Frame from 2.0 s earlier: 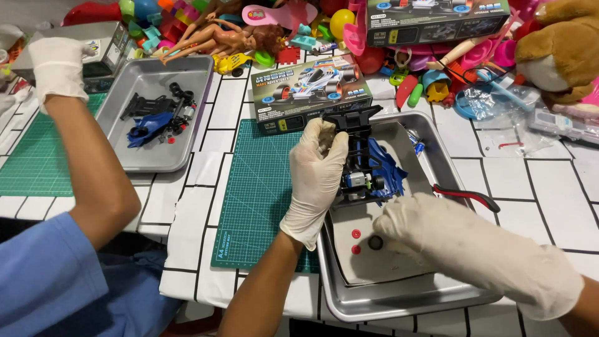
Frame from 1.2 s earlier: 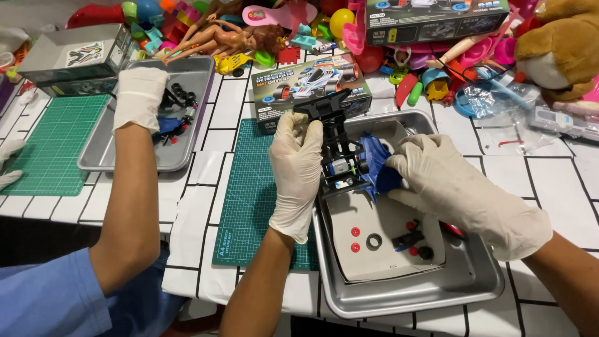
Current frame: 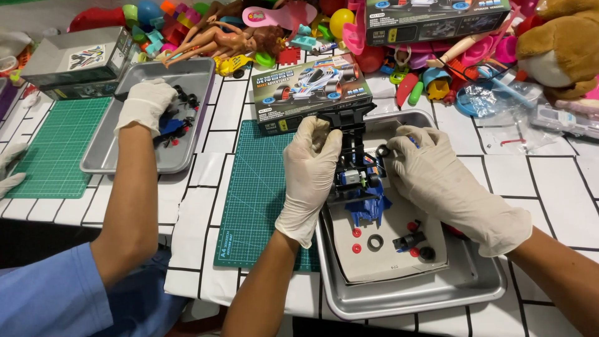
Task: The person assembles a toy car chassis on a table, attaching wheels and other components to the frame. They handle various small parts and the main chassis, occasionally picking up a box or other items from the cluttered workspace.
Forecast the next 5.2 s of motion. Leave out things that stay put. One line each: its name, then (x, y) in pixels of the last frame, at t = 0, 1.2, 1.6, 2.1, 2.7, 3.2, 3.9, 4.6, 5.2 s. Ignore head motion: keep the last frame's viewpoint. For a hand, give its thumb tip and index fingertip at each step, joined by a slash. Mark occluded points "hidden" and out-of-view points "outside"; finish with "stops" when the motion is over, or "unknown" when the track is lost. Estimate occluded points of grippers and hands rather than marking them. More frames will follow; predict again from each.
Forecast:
black toy car chassis: (352, 155) (333, 155) (336, 154) (335, 143) (341, 153) (345, 154) (337, 143) stops
blue car body shell: (367, 198) (359, 186) stops
thin metal axle rod: hidden hidden (360, 222) (360, 222) (360, 214) (366, 209) hidden hidden hidden
left hand: (337, 133)/(332, 133) (314, 125)/(314, 128) (324, 133)/(318, 124) (326, 130)/(322, 116) (323, 133)/(325, 120) (329, 143)/(329, 119) (322, 131)/(315, 112) stops
right hand: (393, 162)/(394, 159) (380, 202)/(379, 183) (377, 224)/(392, 201) (371, 226)/(386, 207) (369, 239)/(383, 220) (374, 225)/(383, 214) (386, 207)/(385, 199) (383, 235)/(386, 220) (394, 199)/(411, 209)

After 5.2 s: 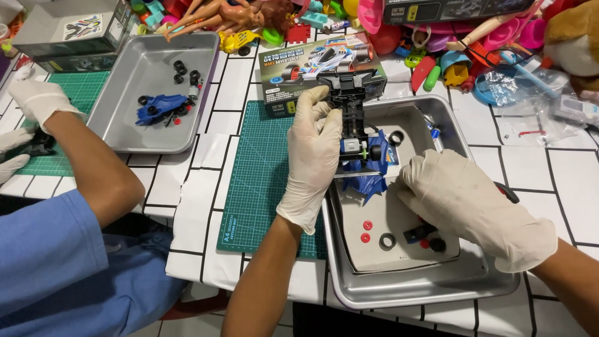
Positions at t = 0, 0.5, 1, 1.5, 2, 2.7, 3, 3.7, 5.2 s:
black toy car chassis: (352, 124) (353, 127) (352, 128) (350, 126) (348, 121) (346, 119) (341, 116) (344, 118) (350, 121)
thin metal axle rod: hidden hidden (401, 167) (400, 167) (397, 178) (410, 170) (412, 175) (417, 185) (419, 184)
left hand: (337, 111)/(330, 92) (338, 114)/(332, 92) (340, 117)/(332, 93) (339, 120)/(331, 92) (338, 118)/(327, 88) (336, 114)/(326, 85) (332, 112)/(319, 84) (334, 113)/(323, 85) (340, 116)/(330, 87)
right hand: (406, 188)/(424, 199) (449, 165)/(435, 177) (437, 168)/(426, 173) (408, 178)/(413, 170) (403, 215)/(407, 207) (448, 195)/(426, 183) (405, 203)/(364, 180) (431, 250)/(415, 229) (420, 231)/(428, 233)

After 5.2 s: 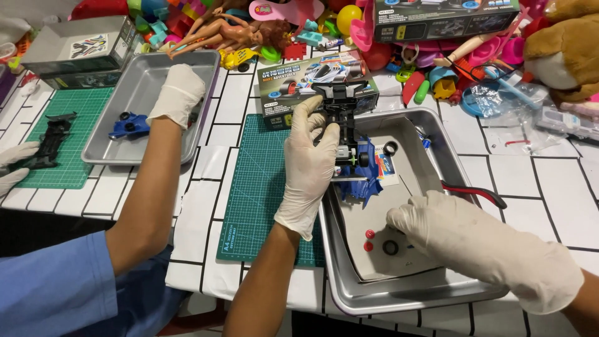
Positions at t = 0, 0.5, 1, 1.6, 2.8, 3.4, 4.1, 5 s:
black toy car chassis: (343, 131) (369, 152) (382, 161) (383, 160) (391, 166) (388, 165) (394, 169) (393, 171)
black wheel on an axle: hidden hidden (409, 145) (413, 153) (407, 148) (415, 138) (391, 142) (392, 142)
left hand: (333, 127)/(323, 99) (367, 146)/(365, 115) (375, 156)/(385, 137) (385, 152)/(384, 147) (394, 156)/(392, 148) (383, 150)/(382, 142) (388, 164)/(388, 126) (388, 165)/(389, 129)
right hand: (412, 236)/(420, 237) (438, 167)/(413, 158) (420, 159)/(408, 129) (407, 164)/(409, 137) (412, 149)/(403, 139) (410, 140)/(410, 125) (409, 142)/(401, 139) (407, 142)/(404, 139)

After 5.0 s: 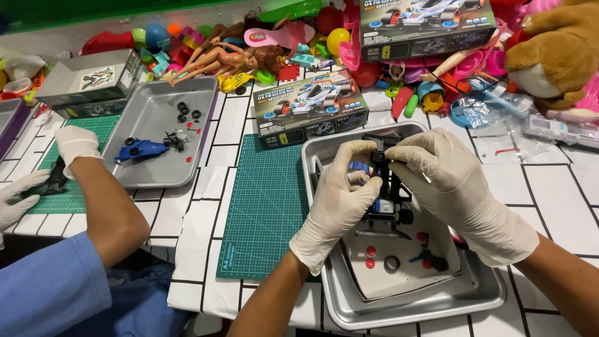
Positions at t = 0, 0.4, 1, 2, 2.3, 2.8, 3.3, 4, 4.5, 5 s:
black toy car chassis: (382, 185) (378, 192) (379, 193) (384, 194) (383, 195) (382, 197) (382, 195) (377, 193) (382, 199) (382, 199)
black wheel on an axle: (378, 157) (379, 170) hidden hidden hidden hidden hidden hidden hidden hidden
left hand: (377, 179)/(375, 145) (369, 165)/(366, 156) (363, 161)/(364, 156) (371, 164)/(370, 159) (367, 166)/(367, 162) (368, 168)/(370, 167) (366, 166)/(367, 160) (363, 165)/(355, 131) (375, 170)/(367, 144) (372, 169)/(365, 145)
right hand: (394, 157)/(390, 154) (388, 164)/(381, 158) (399, 156)/(400, 154) (397, 157)/(403, 160) (398, 161)/(404, 164) (398, 162)/(405, 168) (396, 158)/(400, 158) (391, 164)/(388, 149) (391, 177)/(390, 156) (390, 173)/(389, 162)

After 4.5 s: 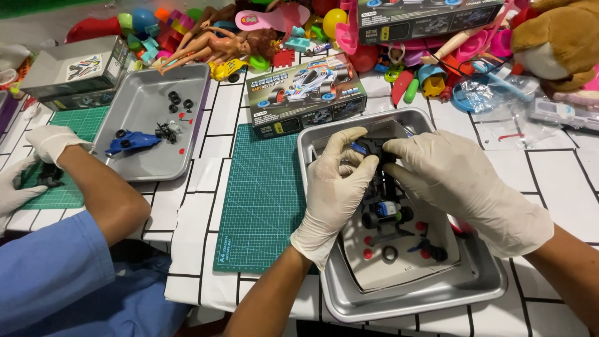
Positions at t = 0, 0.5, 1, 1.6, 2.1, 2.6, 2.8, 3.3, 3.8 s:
black toy car chassis: (381, 189) (381, 190) (376, 171) (381, 187) (381, 191) (371, 171) (369, 168) (357, 166) (356, 168)
left hand: (374, 160)/(366, 133) (371, 158)/(363, 133) (352, 152)/(340, 134) (372, 159)/(366, 140) (366, 158)/(368, 131) (347, 148)/(344, 133) (351, 153)/(344, 128) (340, 150)/(333, 123) (340, 155)/(328, 101)
right hand: (391, 167)/(390, 144) (390, 162)/(388, 150) (401, 156)/(402, 138) (391, 165)/(393, 148) (388, 164)/(388, 150) (396, 162)/(391, 137) (396, 160)/(390, 143) (394, 188)/(412, 172) (412, 160)/(421, 157)

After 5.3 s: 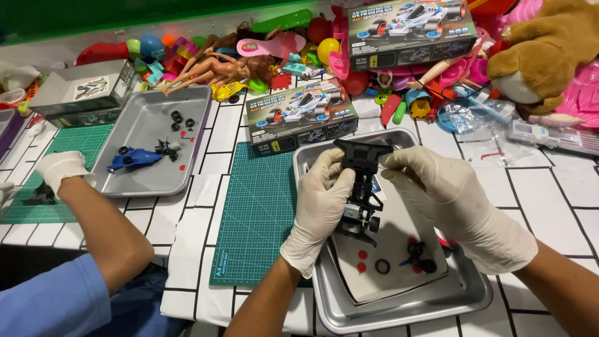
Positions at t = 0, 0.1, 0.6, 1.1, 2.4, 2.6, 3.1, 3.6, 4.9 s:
black toy car chassis: (359, 189) (358, 188) (362, 187) (362, 185) (365, 186) (363, 185) (365, 185) (350, 181) (328, 173)
thin metal axle rod: (382, 167) (378, 165) (376, 164) (377, 164) (373, 164) (369, 163) (367, 163) (349, 155) hidden
left hand: (349, 170)/(351, 153) (349, 170)/(346, 151) (349, 171)/(346, 151) (347, 171)/(344, 153) (352, 173)/(346, 154) (349, 172)/(345, 153) (349, 173)/(342, 156) (337, 166)/(327, 152) (314, 153)/(303, 148)
right hand: (388, 174)/(390, 163) (385, 182)/(386, 160) (389, 167)/(387, 163) (391, 168)/(392, 165) (390, 173)/(393, 168) (390, 174)/(389, 160) (390, 171)/(391, 162) (399, 164)/(399, 140) (370, 269)/(362, 268)

